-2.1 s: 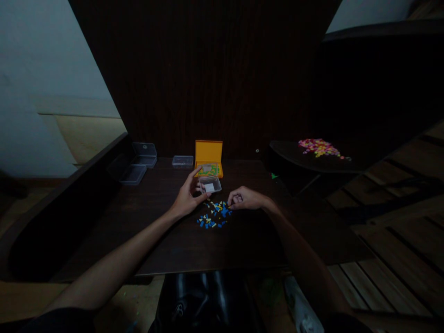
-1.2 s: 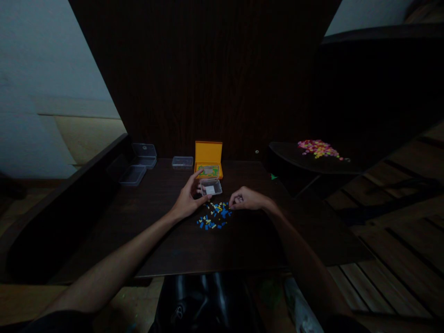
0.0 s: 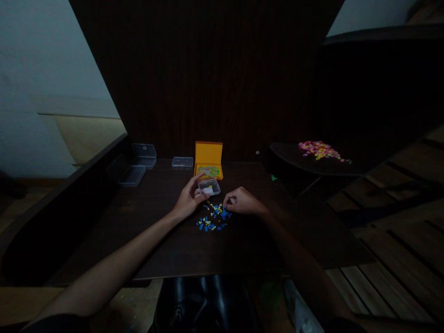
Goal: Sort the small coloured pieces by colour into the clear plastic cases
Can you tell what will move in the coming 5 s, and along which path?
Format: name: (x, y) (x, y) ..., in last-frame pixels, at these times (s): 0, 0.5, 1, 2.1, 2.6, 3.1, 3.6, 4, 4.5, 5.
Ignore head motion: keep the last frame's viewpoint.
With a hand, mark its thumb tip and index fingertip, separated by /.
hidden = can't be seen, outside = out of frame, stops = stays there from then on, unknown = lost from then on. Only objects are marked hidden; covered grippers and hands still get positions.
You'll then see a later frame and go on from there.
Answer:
left hand: (212, 196)/(205, 174) (211, 196)/(208, 180) (211, 196)/(208, 181) (214, 199)/(211, 183) (210, 196)/(207, 180) stops
right hand: (228, 207)/(224, 207) (227, 206)/(226, 206) (226, 204)/(224, 204) (227, 194)/(226, 196) (224, 210)/(221, 211) (229, 210)/(223, 209) (226, 209)/(221, 208) (228, 208)/(221, 207) (228, 211)/(220, 210) (224, 210)/(222, 208)

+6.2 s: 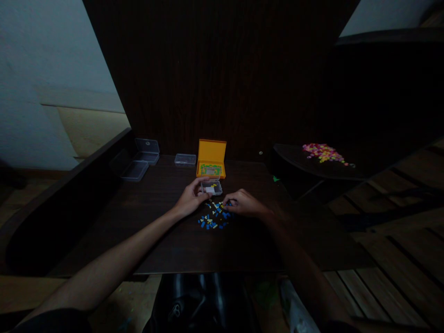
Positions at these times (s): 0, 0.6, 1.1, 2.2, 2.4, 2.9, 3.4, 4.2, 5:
right hand: (224, 208)/(223, 207) (226, 207)/(222, 207) (227, 209)/(224, 211) (226, 208)/(224, 204) (225, 208)/(223, 205) (225, 209)/(223, 207) (223, 209)/(222, 209) (223, 189)/(222, 189) (220, 187)/(218, 187)

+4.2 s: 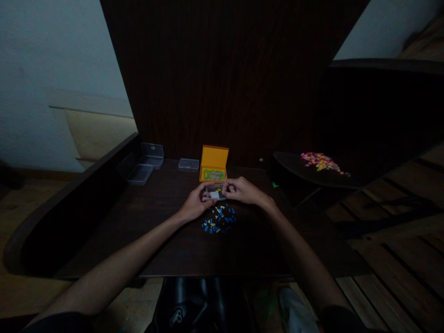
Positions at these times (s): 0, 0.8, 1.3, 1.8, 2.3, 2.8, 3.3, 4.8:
right hand: (226, 194)/(225, 194) (223, 192)/(221, 192) (226, 213)/(226, 213) (228, 218)/(225, 215) (224, 218)/(224, 216) (227, 217)/(226, 217) (226, 216)/(225, 217) (226, 223)/(224, 222)

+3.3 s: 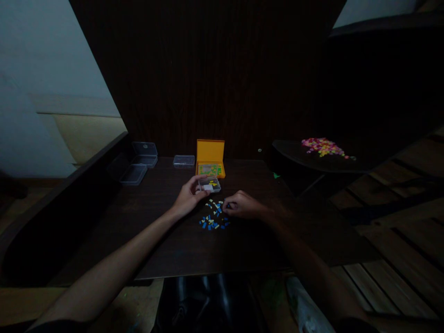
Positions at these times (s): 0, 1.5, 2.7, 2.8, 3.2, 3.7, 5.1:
left hand: (211, 192)/(207, 178) (214, 197)/(211, 181) (213, 196)/(210, 179) (213, 196)/(210, 180) (214, 196)/(210, 180) (219, 202)/(216, 184) (215, 199)/(213, 182)
right hand: (226, 211)/(224, 212) (225, 218)/(224, 217) (221, 223)/(221, 221) (222, 223)/(221, 221) (223, 220)/(221, 222) (224, 196)/(223, 196) (232, 225)/(229, 224)

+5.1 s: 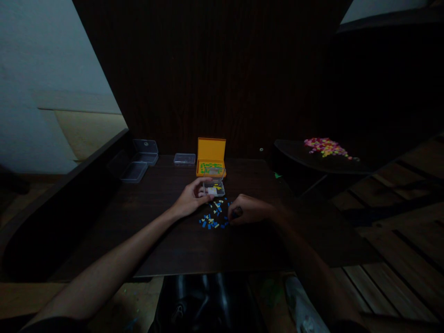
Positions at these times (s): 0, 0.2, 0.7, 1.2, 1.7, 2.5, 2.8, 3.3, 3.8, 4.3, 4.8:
clear plastic case with white label: (214, 188) (214, 187) (217, 189) (223, 195) (224, 197) (215, 187) (215, 187) (214, 187) (215, 187) (215, 188) (220, 193)
left hand: (215, 198)/(213, 181) (215, 198)/(212, 181) (218, 201)/(217, 184) (224, 208)/(224, 191) (226, 210)/(225, 192) (217, 197)/(215, 181) (216, 197)/(214, 181) (216, 197)/(214, 181) (216, 197)/(214, 181) (216, 197)/(215, 181) (223, 205)/(222, 188)
right hand: (232, 225)/(229, 223) (231, 224)/(228, 224) (228, 203)/(228, 204) (226, 201)/(225, 200) (226, 202)/(224, 201) (215, 229)/(214, 227) (221, 223)/(217, 221) (220, 224)/(217, 222) (221, 223)/(217, 223) (219, 220)/(216, 221) (223, 196)/(221, 198)

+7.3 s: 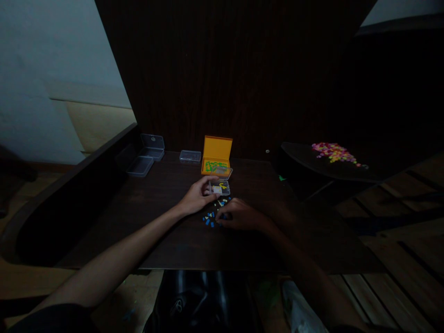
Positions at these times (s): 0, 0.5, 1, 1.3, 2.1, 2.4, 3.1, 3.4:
clear plastic case with white label: (219, 186) (219, 186) (223, 190) (226, 194) (226, 194) (223, 188) (220, 184) (219, 185)
left hand: (220, 197)/(219, 180) (221, 197)/(219, 181) (224, 203)/(224, 186) (225, 206)/(227, 189) (226, 206)/(227, 189) (223, 200)/(222, 183) (219, 197)/(208, 166) (222, 198)/(214, 167)
right hand: (220, 223)/(217, 223) (222, 223)/(219, 221) (231, 198)/(230, 198) (230, 201)/(229, 200) (231, 199)/(229, 199) (236, 186)/(235, 184) (226, 197)/(232, 170) (225, 197)/(231, 170)

